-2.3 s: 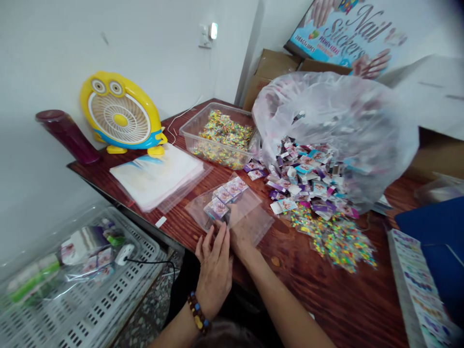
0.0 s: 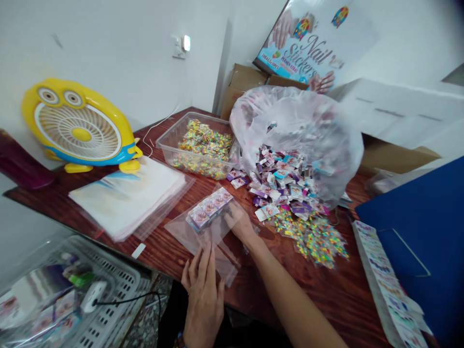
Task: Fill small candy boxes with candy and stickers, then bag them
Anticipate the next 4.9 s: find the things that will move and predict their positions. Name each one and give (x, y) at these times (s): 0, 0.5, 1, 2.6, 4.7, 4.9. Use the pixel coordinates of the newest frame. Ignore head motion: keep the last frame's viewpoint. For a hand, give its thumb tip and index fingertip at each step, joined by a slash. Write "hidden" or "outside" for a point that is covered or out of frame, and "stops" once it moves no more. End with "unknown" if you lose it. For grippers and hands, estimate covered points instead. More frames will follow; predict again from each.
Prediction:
nail sticker strip: (383, 278) (383, 278) (383, 278) (383, 278) (433, 297) (403, 291)
left hand: (215, 275)/(215, 249) (216, 275)/(215, 248) (216, 276)/(215, 248) (218, 275)/(214, 247) (274, 307)/(286, 291) (310, 339)/(325, 334)
right hand: (228, 214)/(223, 213) (226, 220)/(220, 218) (230, 216)/(225, 214) (210, 232)/(202, 232) (419, 314)/(399, 299) (417, 289)/(402, 271)

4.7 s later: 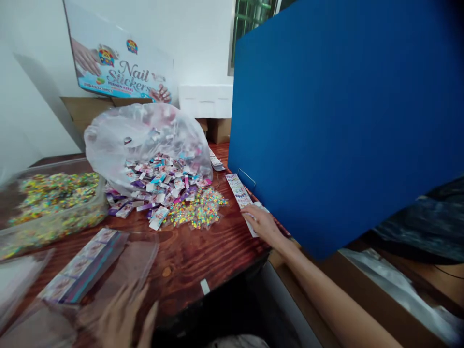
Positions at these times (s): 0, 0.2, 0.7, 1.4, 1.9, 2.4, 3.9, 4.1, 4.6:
nail sticker strip: (244, 201) (248, 204) (247, 204) (247, 205) (239, 200) (208, 314) (192, 295) (188, 295) (196, 302)
left hand: (161, 305)/(163, 283) (207, 292)/(212, 278) (216, 291)/(219, 275) (216, 292)/(220, 277) (215, 267)/(216, 256) (211, 257)/(215, 252) (189, 271)/(192, 274) (184, 269)/(191, 269) (196, 276)/(201, 277)
right hand: (243, 215)/(238, 214) (249, 199)/(243, 194) (243, 201)/(239, 197) (243, 201)/(238, 198) (247, 202)/(242, 202) (218, 247)/(208, 236) (201, 273)/(193, 277) (202, 304)/(191, 305) (205, 279)/(199, 274)

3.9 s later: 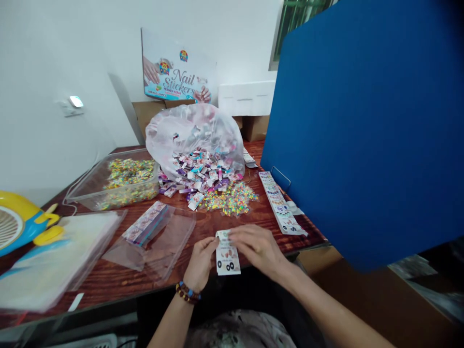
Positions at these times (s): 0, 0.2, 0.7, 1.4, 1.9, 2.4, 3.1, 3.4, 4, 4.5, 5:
nail sticker strip: (228, 252) (226, 252) (229, 261) (231, 253) (227, 251) (226, 251) (229, 249) (231, 252) (222, 236) (246, 232) (247, 229)
small packet of colorful candy: hidden hidden hidden hidden hidden (246, 214) (230, 244) (232, 249) (222, 239) (245, 234) (245, 230)
small blue candy box: hidden hidden hidden hidden hidden hidden hidden hidden (195, 200) (209, 211) (224, 222)
left hand: (223, 240)/(224, 245) (220, 237)/(224, 240) (228, 247)/(231, 250) (226, 252)/(229, 248) (226, 248)/(223, 250) (223, 248)/(221, 250) (227, 241)/(228, 243) (229, 242)/(230, 246) (222, 233)/(221, 235) (204, 200)/(202, 194) unknown
right hand: (234, 242)/(227, 244) (232, 267)/(223, 265) (236, 250)/(230, 246) (232, 250)/(234, 248) (237, 223)/(237, 228) (244, 211)/(246, 213) (233, 242)/(232, 243) (234, 246)/(231, 248) (225, 236)/(224, 236) (247, 229)/(247, 235) (249, 230)/(247, 231)

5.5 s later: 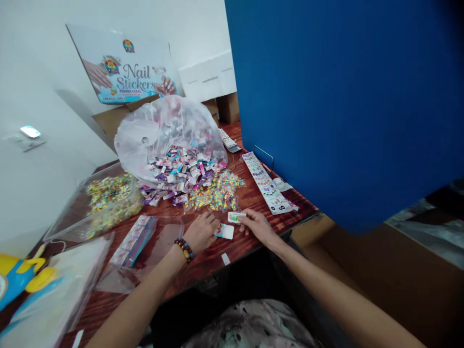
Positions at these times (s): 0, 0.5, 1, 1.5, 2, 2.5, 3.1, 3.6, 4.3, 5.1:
nail sticker strip: (236, 217) (222, 234) (217, 235) (213, 237) hidden hidden hidden hidden hidden hidden
small packet of colorful candy: (235, 219) (218, 235) (217, 237) (213, 239) hidden hidden hidden hidden hidden hidden
small blue candy box: (225, 231) (208, 234) (208, 242) (203, 242) (203, 244) (201, 240) (201, 250) (199, 260) (197, 267) (201, 272)
left hand: (216, 234)/(222, 227) (208, 244)/(205, 234) (209, 249)/(207, 236) (206, 248)/(205, 235) (207, 249)/(207, 234) (206, 246)/(204, 232) (205, 251)/(206, 239) (206, 257)/(205, 244) (209, 263)/(207, 251) (212, 267)/(205, 254)
right hand: (238, 218)/(237, 219) (223, 232)/(221, 236) (221, 228)/(221, 232) (214, 236)/(215, 239) (212, 239)/(214, 237) (213, 238)/(209, 239) (212, 244)/(208, 241) (209, 251)/(205, 249) (213, 250)/(209, 252) (212, 252)/(208, 254)

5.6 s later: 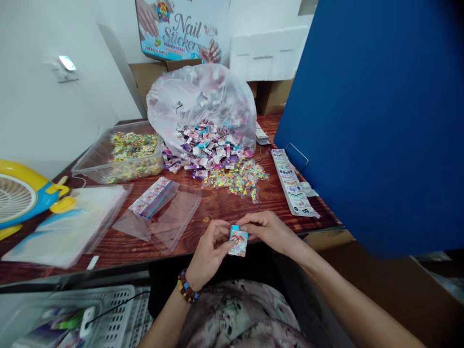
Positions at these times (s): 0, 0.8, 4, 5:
small blue candy box: (238, 242) (240, 246) (211, 209) (211, 209)
nail sticker strip: (291, 184) (291, 184) (266, 199) (242, 203)
left hand: (236, 241)/(230, 228) (241, 244)/(239, 234) unknown
right hand: (239, 227)/(234, 228) (245, 238)/(239, 237) (282, 167)/(283, 176) (250, 193)/(250, 199)

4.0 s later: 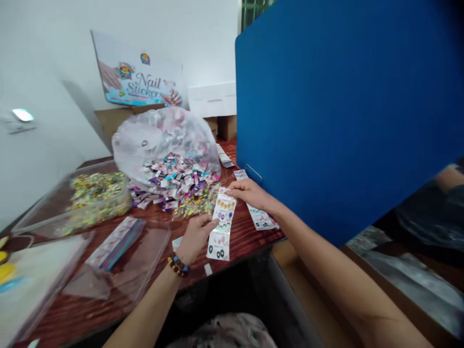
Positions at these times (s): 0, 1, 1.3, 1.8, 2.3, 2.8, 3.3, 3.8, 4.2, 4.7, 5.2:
nail sticker strip: (222, 224) (204, 231) (204, 240) (204, 253) (204, 247) (203, 256) (200, 247) (206, 237) (215, 239) stops
small packet of colorful candy: hidden hidden (217, 215) (222, 220) (216, 231) (203, 252) (200, 250) (205, 239) (213, 240) stops
right hand: (226, 195)/(230, 201) (208, 221)/(209, 226) (206, 236)/(208, 236) (222, 223)/(224, 225) (220, 231)/(219, 231) (210, 246)/(205, 253) (202, 246)/(204, 246) (208, 233)/(209, 239) (215, 234)/(217, 242) stops

